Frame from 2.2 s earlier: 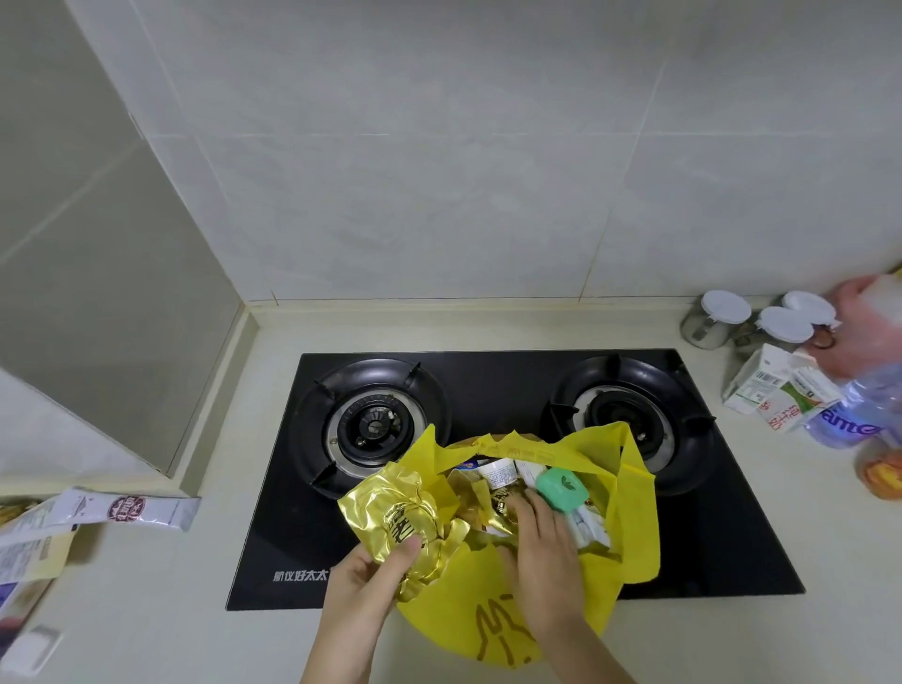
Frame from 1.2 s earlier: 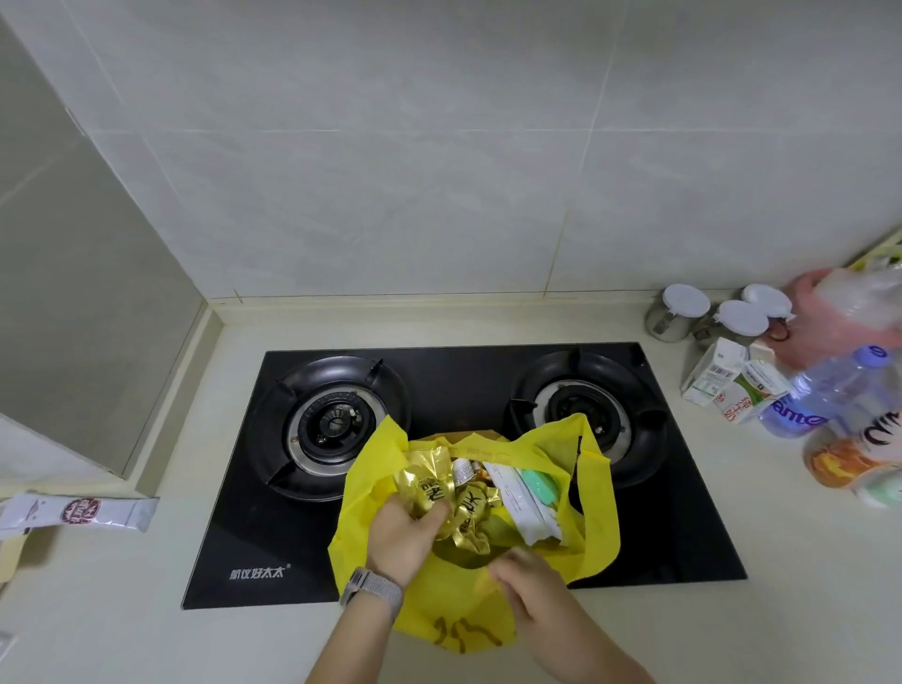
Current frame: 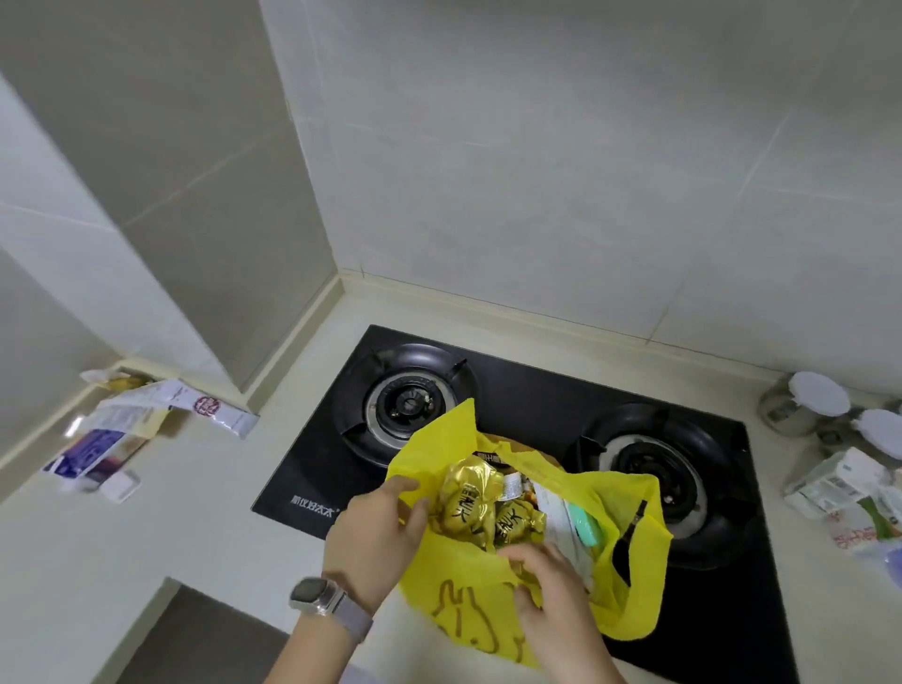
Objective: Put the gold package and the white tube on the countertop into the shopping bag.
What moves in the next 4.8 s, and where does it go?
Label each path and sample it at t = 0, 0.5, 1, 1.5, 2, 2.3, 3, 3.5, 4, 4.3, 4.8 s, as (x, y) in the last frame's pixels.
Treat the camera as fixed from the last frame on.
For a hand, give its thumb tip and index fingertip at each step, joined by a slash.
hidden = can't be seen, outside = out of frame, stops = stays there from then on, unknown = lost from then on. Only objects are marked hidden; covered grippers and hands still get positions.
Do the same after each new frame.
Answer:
yellow shopping bag: (514, 550) (487, 516) stops
white tube sachet with red logo: (209, 408) (209, 408) (209, 408) (209, 408) (182, 401) (201, 400) (143, 451) (40, 518) outside outside outside
blue and white milk carton: (89, 454) (89, 454) (89, 454) (89, 454) (89, 454) (89, 454) (89, 454) (89, 454) (89, 454) (83, 471) (97, 474)
left hand: (429, 495)/(422, 477) (222, 579)/(223, 548) (17, 603)/(32, 563) outside/(0, 541) (9, 533)/(10, 505) (2, 538)/(7, 515) (31, 496)/(45, 488) (23, 508)/(31, 514) outside outside outside
right hand: (513, 585)/(488, 558) (417, 557)/(390, 545) (215, 552)/(209, 514) (149, 530)/(147, 495) (180, 434)/(179, 404) (211, 450)/(205, 425) (108, 467)/(111, 449) (4, 551)/outside (100, 465)/(97, 429) (93, 462)/(28, 437) (85, 480)/(64, 451)

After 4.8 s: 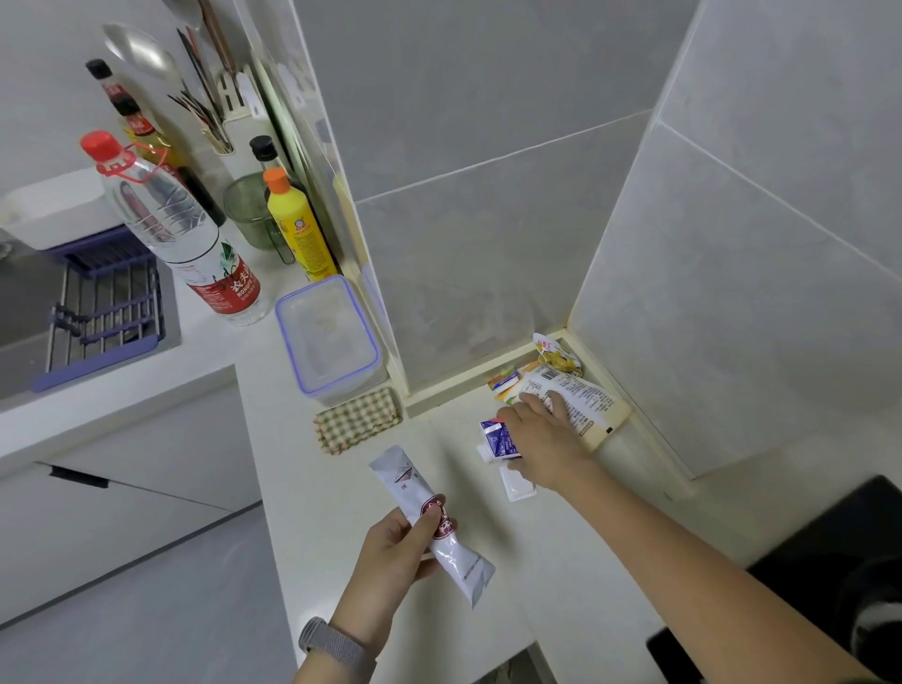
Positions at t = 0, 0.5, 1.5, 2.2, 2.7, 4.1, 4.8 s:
white tube sachet with red logo: (434, 522) (429, 526) outside hidden hidden hidden hidden
blue and white milk carton: (500, 439) (534, 474) outside outside outside outside outside
left hand: (440, 504)/(455, 506) (434, 502)/(451, 517) outside outside outside outside outside
right hand: (506, 457)/(499, 409) (510, 474)/(534, 434) outside outside outside outside outside

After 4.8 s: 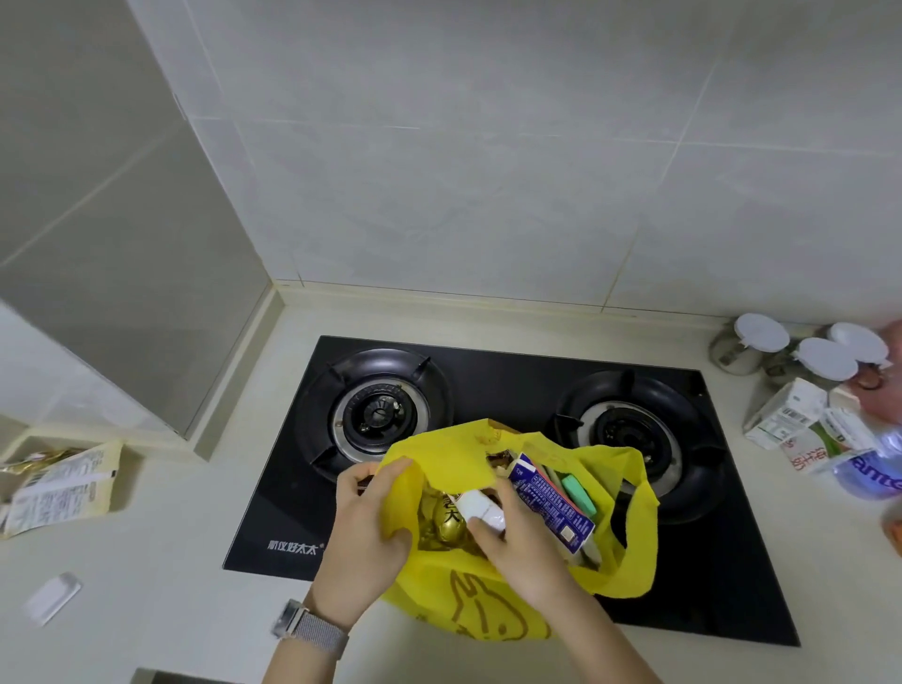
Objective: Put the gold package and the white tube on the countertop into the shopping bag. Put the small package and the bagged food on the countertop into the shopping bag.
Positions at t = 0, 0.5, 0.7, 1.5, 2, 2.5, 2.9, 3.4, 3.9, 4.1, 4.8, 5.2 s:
yellow shopping bag: (510, 536) (505, 547) (495, 543) (498, 544) (506, 510) (497, 523) (500, 488) stops
white tube sachet with red logo: (479, 509) (480, 503) (501, 502) (501, 502) (501, 502) (501, 502) hidden hidden hidden hidden hidden hidden
small butter portion pack: (52, 598) (52, 598) (52, 598) (52, 598) (52, 598) (52, 598) (52, 598) (52, 598) (52, 598) (52, 598) (41, 608) (6, 614)
left hand: (397, 531)/(417, 460) (430, 511)/(395, 428) (424, 479)/(372, 434) (424, 519)/(403, 442) (404, 477)/(399, 410) (426, 526)/(392, 453) (291, 563)/(284, 524) outside outside outside outside outside
right hand: (470, 516)/(477, 487) (518, 612)/(475, 527) (523, 625)/(512, 588) (589, 504)/(602, 502) (741, 385)/(721, 401) (631, 475)/(653, 430) (449, 483)/(436, 453) (206, 582)/(181, 561) outside outside (31, 615)/(17, 595) outside

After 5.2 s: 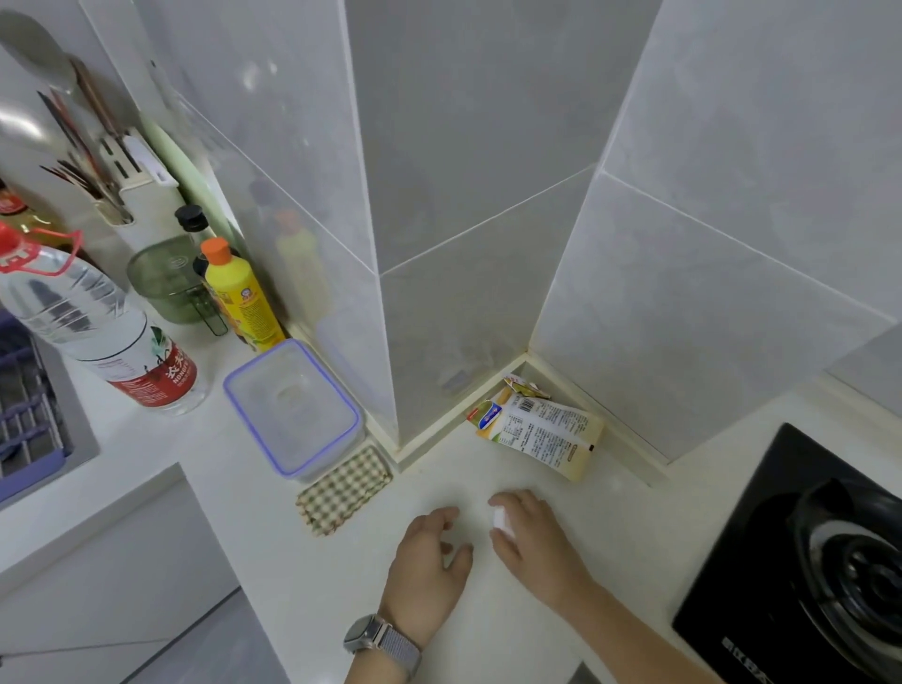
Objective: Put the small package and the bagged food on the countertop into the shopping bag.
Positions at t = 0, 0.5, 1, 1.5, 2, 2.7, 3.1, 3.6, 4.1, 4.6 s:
small butter portion pack: (503, 520) (483, 521) (438, 523) (365, 545) (400, 511) outside outside outside outside outside
small butter portion pack: (485, 415) (485, 415) (485, 415) (481, 413) (491, 467) outside outside outside outside outside
left hand: (467, 542)/(460, 501) (503, 533)/(498, 488) (463, 533)/(444, 505) (398, 535)/(363, 531) (406, 514)/(399, 497) outside outside outside outside outside
right hand: (488, 533)/(484, 508) (500, 508)/(482, 499) (489, 463)/(494, 431) (456, 426)/(480, 418) (482, 473)/(476, 463) outside outside outside outside outside

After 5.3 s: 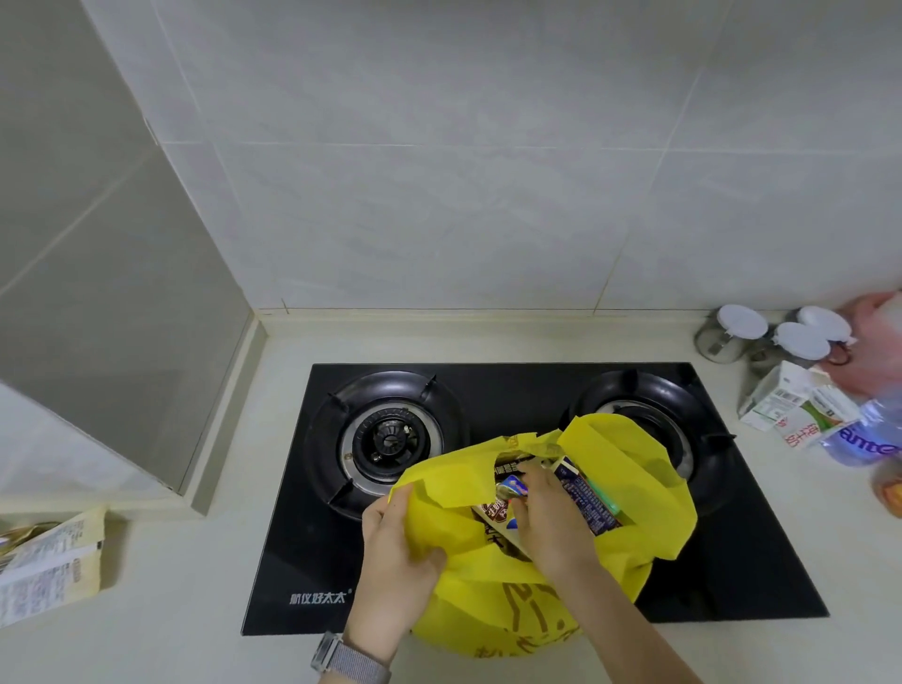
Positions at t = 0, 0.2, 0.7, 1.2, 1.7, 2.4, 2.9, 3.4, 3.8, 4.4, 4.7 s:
yellow shopping bag: (536, 536) (536, 536) (508, 475) stops
shredded coconut bag: (51, 567) (51, 567) (51, 567) (51, 567) (51, 567) (51, 567) (26, 581) (39, 595) (64, 598) (2, 678) outside
left hand: (440, 549)/(421, 476) (441, 547)/(421, 478) (409, 540)/(416, 507) (267, 618)/(262, 577) outside outside outside outside outside outside outside
right hand: (512, 490)/(518, 458) (525, 511)/(518, 481) (514, 489)/(503, 472) (428, 493)/(413, 469) (256, 609)/(232, 564) (23, 683)/(15, 620) (12, 636)/outside (33, 621)/(22, 568) (56, 620)/(53, 569) outside outside

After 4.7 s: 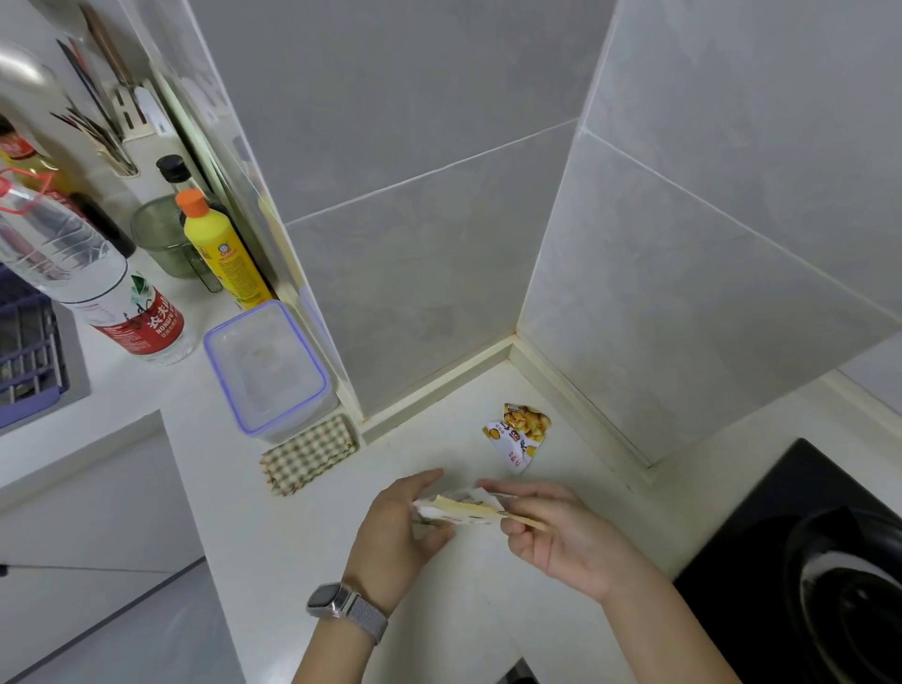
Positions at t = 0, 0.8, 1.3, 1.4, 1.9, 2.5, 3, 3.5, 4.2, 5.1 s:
shredded coconut bag: (472, 509) (433, 436) (431, 442) (432, 442) (433, 436) (468, 439) (681, 544) outside outside outside
small chestnut snack packet: (519, 433) (519, 433) (506, 442) (508, 451) (513, 459) (597, 514) outside outside outside outside
left hand: (452, 525)/(446, 469) (433, 484)/(429, 502) (432, 486)/(431, 501) (430, 485)/(432, 499) (430, 485)/(436, 483) (468, 511)/(475, 506) (697, 652)/(697, 637) outside outside outside
right hand: (492, 509)/(473, 494) (545, 452)/(540, 434) (528, 452)/(493, 412) (533, 448)/(499, 415) (529, 468)/(520, 437) (590, 511)/(579, 495) outside outside outside outside

